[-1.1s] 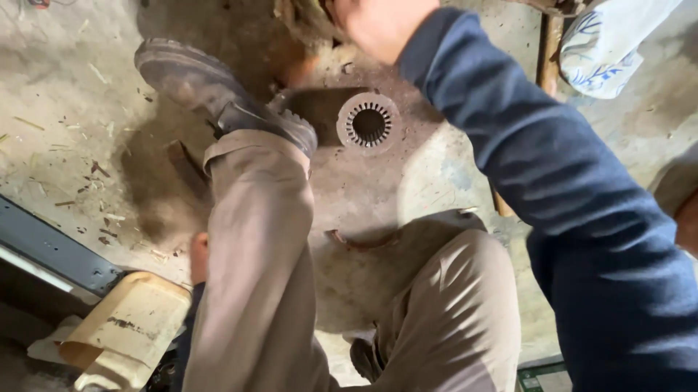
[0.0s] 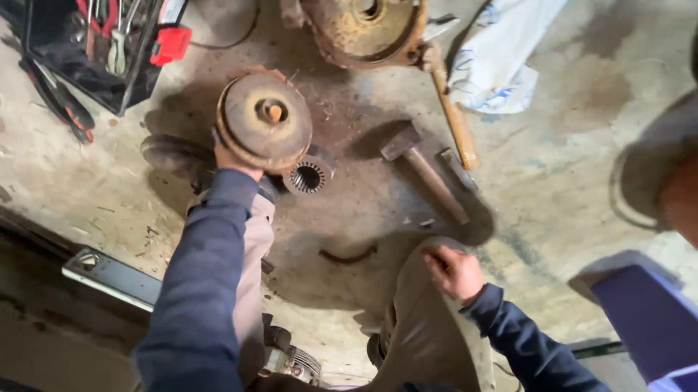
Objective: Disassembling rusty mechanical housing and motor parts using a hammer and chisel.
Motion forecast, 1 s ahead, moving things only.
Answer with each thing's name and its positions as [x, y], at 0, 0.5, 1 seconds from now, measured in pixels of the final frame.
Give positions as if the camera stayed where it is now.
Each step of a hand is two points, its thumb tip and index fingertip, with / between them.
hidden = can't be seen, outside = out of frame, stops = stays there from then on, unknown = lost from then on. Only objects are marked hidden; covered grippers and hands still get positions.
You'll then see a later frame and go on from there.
right hand: [429, 261]/[429, 252] [442, 309]/[442, 300] [467, 328]/[480, 294]

